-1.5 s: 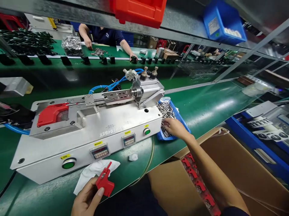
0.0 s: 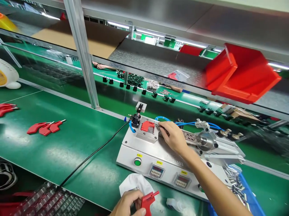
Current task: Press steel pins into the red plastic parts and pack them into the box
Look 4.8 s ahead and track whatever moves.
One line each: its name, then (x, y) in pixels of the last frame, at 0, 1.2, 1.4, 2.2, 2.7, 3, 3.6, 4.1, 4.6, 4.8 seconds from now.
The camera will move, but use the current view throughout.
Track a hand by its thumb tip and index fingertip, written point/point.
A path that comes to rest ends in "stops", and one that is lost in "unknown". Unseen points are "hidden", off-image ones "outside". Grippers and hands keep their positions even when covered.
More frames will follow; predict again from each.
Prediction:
red plastic part: (147, 125) (147, 125) (147, 125) (147, 125) (146, 126) (171, 145) (175, 156) (173, 156) (172, 158) (172, 158)
red plastic part: (148, 203) (148, 202) (148, 203) (149, 202) (148, 203) (141, 195) (150, 126) (151, 126) (146, 130) (146, 130)
left hand: (143, 213)/(143, 206) (142, 212)/(142, 206) (143, 212)/(143, 207) (144, 213)/(144, 206) (146, 211)/(144, 207) (138, 194)/(139, 184) (146, 124)/(150, 122) (149, 131)/(150, 130) (139, 165)/(143, 166) (136, 164)/(142, 168)
right hand: (161, 127)/(156, 125) (162, 131)/(157, 123) (163, 132)/(158, 129) (160, 128)/(157, 127) (152, 121)/(151, 124) (178, 142)/(174, 142) (185, 157)/(180, 156) (185, 157)/(180, 154) (205, 187)/(199, 182) (206, 191)/(199, 188)

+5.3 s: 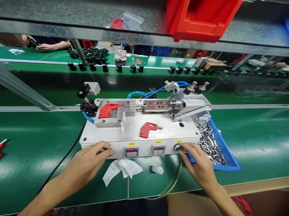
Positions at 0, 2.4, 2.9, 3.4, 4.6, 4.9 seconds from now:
red plastic part: hidden hidden hidden (186, 202) (137, 182) (138, 183)
white glue bottle: (157, 170) (157, 170) (157, 170) (157, 170) (164, 180) (164, 181)
right hand: (182, 151)/(176, 143) (216, 204)/(218, 204) (218, 211)/(222, 213) (194, 208)/(187, 200) (162, 178)/(164, 183) (162, 178)/(165, 184)

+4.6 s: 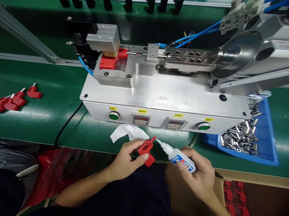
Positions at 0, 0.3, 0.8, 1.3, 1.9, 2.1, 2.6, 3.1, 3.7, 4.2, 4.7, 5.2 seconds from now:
red plastic part: (111, 60) (111, 60) (111, 60) (111, 60) (111, 60) (111, 60) (111, 60) (111, 60) (111, 60) (111, 60) (111, 60) (113, 52)
red plastic part: (146, 151) (147, 152) (147, 152) (147, 152) (144, 153) (135, 153) (133, 151) (132, 150) (132, 151) (137, 145) (140, 142) (139, 140)
white glue bottle: (180, 160) (180, 160) (180, 161) (180, 160) (178, 153) (173, 149) stops
steel pin: hidden hidden hidden hidden hidden hidden hidden hidden (285, 140) (141, 39) (139, 42) hidden
left hand: (149, 152)/(152, 146) (149, 154)/(152, 148) (149, 154)/(151, 149) (149, 154)/(151, 151) (144, 153)/(145, 142) (137, 151)/(136, 140) (133, 149)/(135, 140) (132, 149)/(136, 140) (132, 150)/(137, 140) (135, 147)/(140, 134) (137, 150)/(144, 137) (135, 149)/(143, 134)
right hand: (177, 156)/(179, 161) (176, 156)/(179, 162) (178, 156)/(180, 164) (176, 157)/(179, 163) (172, 154)/(169, 147) (169, 150)/(168, 145) (234, 137)/(225, 135) (216, 128)/(219, 126) outside/(282, 142) (150, 37)/(150, 46) (138, 44)/(137, 54) (127, 46)/(123, 54)

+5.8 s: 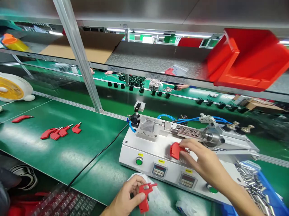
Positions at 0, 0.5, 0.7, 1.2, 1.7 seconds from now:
red plastic part: (144, 196) (151, 124) (152, 123) (152, 124) (147, 126)
left hand: (146, 193)/(146, 185) (147, 120)/(149, 122) (147, 120)/(145, 122) (148, 124)/(144, 126) (141, 152)/(144, 150)
right hand: (182, 145)/(178, 146) (208, 188)/(203, 172) (217, 201)/(213, 188) (214, 194)/(210, 186) (208, 188)/(206, 178)

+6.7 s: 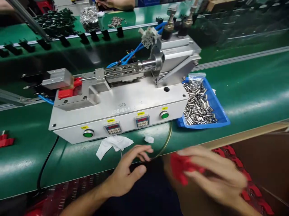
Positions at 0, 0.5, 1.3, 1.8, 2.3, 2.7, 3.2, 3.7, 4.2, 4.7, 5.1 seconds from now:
red plastic part: (182, 166) (119, 151) (122, 149) (123, 149) (122, 149) (122, 149) (122, 151) (114, 153) (100, 153) (97, 150) (96, 147)
white glue bottle: (149, 140) (149, 137) (155, 145) (154, 146) (154, 146) (153, 145) (146, 143) (144, 138) stops
steel pin: hidden hidden hidden hidden hidden hidden hidden hidden hidden (193, 101) (121, 86)
left hand: (143, 165)/(149, 150) (116, 149)/(121, 147) (122, 147)/(125, 143) (123, 147)/(126, 144) (121, 147)/(125, 144) (121, 146)/(125, 144) (119, 148)/(122, 144) (115, 150)/(114, 141) (100, 151)/(102, 143) unknown
right hand: (186, 161)/(185, 160) (145, 138)/(144, 133) (146, 143)/(148, 145) (146, 144)/(148, 146) (146, 144)/(148, 146) (146, 144)/(148, 146) (144, 144)/(141, 140) (156, 147)/(151, 139) (184, 111)/(182, 112) (190, 101)/(195, 96) (120, 86)/(121, 85)

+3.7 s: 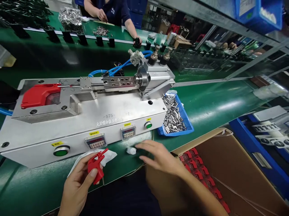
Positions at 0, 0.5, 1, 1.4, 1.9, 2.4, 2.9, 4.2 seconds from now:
red plastic part: (38, 95) (38, 95) (38, 95) (38, 95) (38, 95) (33, 84) (94, 105) (104, 106)
red plastic part: (95, 167) (75, 172) (72, 167) (69, 164) (65, 164) (54, 165) (58, 167) (34, 82)
steel pin: hidden hidden (172, 113) (112, 98) (56, 78) hidden hidden hidden
left hand: (97, 164)/(94, 154) (78, 169)/(78, 158) unknown
right hand: (141, 154)/(136, 148) (162, 119)/(161, 120) (170, 115)/(172, 109) (111, 98)/(112, 97) (57, 74)/(59, 79) (35, 74)/(41, 77) (103, 106)/(100, 101) (157, 131)/(155, 129)

